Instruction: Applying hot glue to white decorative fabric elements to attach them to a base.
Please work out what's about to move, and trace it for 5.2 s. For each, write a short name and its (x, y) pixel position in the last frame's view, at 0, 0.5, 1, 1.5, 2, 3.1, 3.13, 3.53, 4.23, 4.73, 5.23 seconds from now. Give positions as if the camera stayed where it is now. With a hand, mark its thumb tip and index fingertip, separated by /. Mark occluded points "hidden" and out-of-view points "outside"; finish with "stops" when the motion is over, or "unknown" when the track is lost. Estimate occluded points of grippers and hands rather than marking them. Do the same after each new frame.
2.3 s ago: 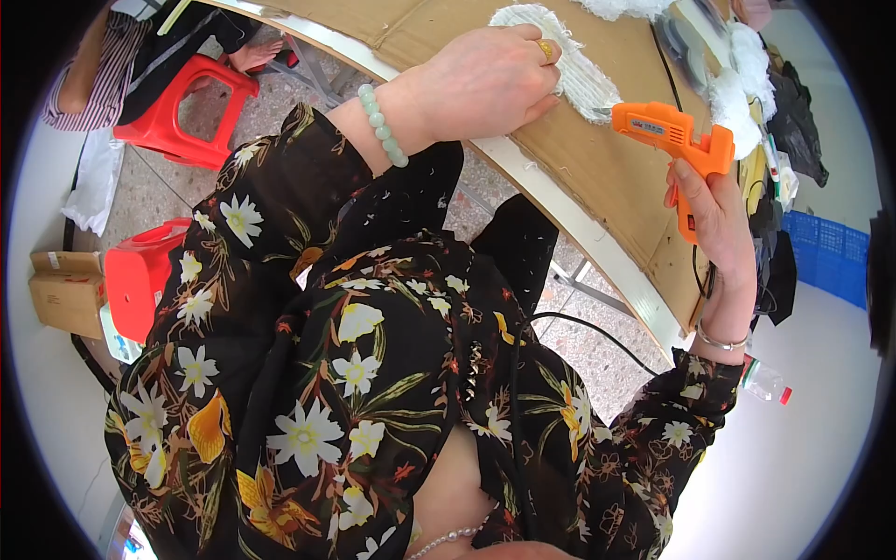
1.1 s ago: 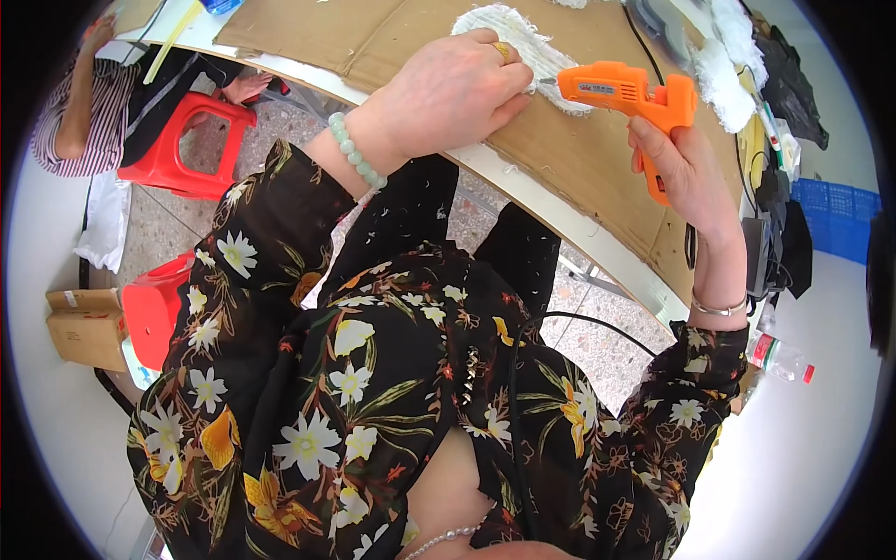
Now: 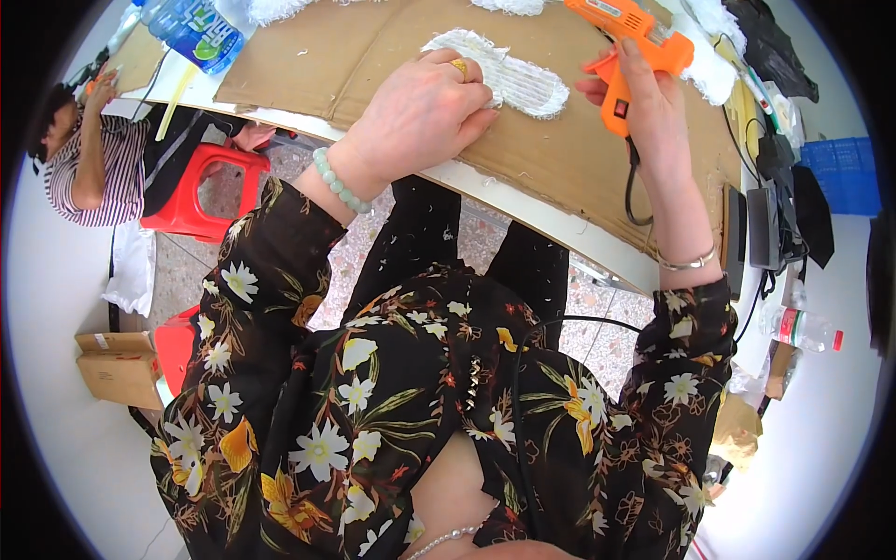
orange hot glue gun: (637, 36) (571, 22) (591, 28) (591, 25) (646, 55) (639, 134) (639, 133) (634, 132) (653, 83) (623, 56) (603, 35)
right hand: (624, 42)/(598, 58) (556, 41)/(545, 55) (574, 47)/(566, 49) (573, 46)/(562, 43) (636, 66)/(611, 64) (632, 161)/(636, 156) (632, 159)/(636, 154) (632, 156)/(635, 147) (661, 89)/(628, 101) (621, 55)/(595, 65) (601, 35)/(573, 46)

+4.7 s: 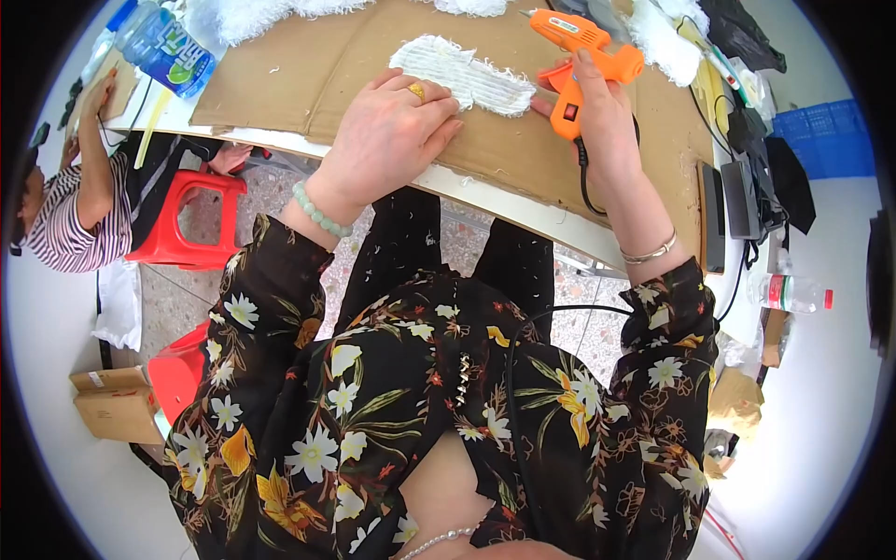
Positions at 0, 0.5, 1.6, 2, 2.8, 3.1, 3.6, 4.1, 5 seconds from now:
orange hot glue gun: (585, 49) (564, 30) (582, 56) (554, 38) (586, 38) (584, 38) (546, 31) (530, 4) (528, 12)
left hand: (451, 121)/(452, 106) (454, 121)/(453, 108) (456, 132)/(458, 103) (467, 137)/(457, 111) (462, 172)/(481, 111) (464, 162)/(467, 101) (464, 150)/(458, 95) (465, 118)/(441, 95) (475, 125)/(461, 83)
right hand: (583, 48)/(558, 60) (563, 30)/(536, 44) (594, 58)/(559, 65) (556, 41)/(524, 52) (588, 31)/(558, 34) (585, 32)/(553, 34) (551, 32)/(519, 44) (519, 12)/(502, 22) (512, 30)/(505, 30)

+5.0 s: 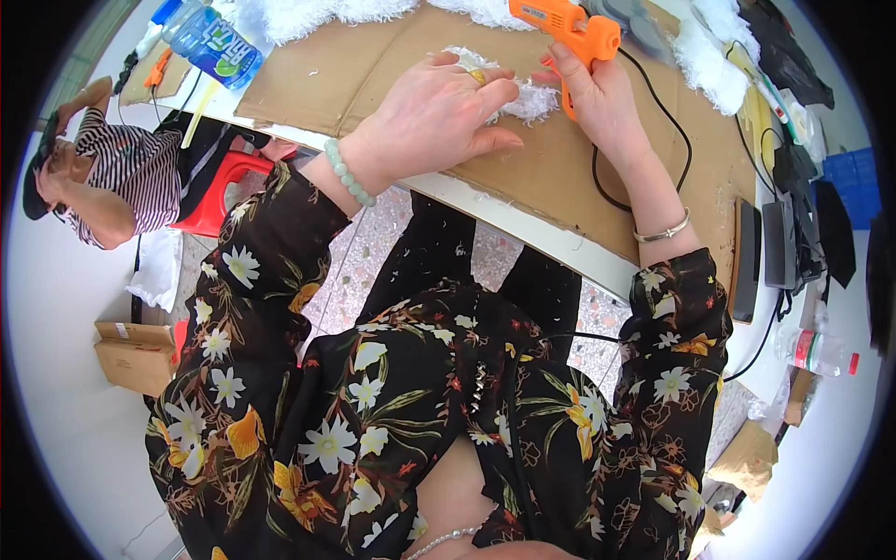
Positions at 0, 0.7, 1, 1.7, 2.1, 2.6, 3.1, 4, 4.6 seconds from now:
orange hot glue gun: (570, 29) (550, 35) (539, 26) (547, 30) (538, 25) (524, 28) (521, 30) (604, 31) (615, 118)
white ribbed furry fabric piece: (510, 90) (501, 83) (494, 98) (487, 105) (486, 107) (479, 96) stops
left hand: (512, 140)/(501, 97) (509, 148)/(498, 106) (482, 93)/(470, 75) (455, 68)/(479, 64) (448, 85)/(476, 81) (429, 57)/(452, 40) (444, 74)/(466, 66) (421, 70)/(433, 44) (459, 144)/(456, 114)
right hand: (552, 46)/(548, 46) (538, 55)/(537, 59) (523, 51)/(520, 51) (528, 49)/(521, 51) (516, 46)/(511, 47) (503, 50)/(502, 52) (504, 53)/(502, 58) (580, 20)/(559, 16) (616, 144)/(605, 131)

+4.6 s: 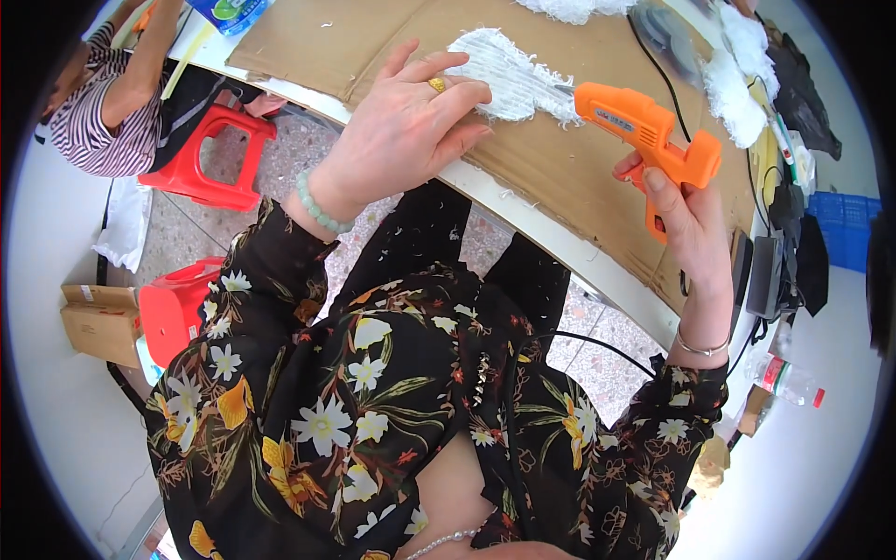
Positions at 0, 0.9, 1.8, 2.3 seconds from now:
orange hot glue gun: (651, 136) (641, 128) (627, 127) (613, 124)
right hand: (651, 164)/(635, 144) (641, 158)/(637, 156) (626, 163)/(629, 155) (614, 161)/(616, 144)

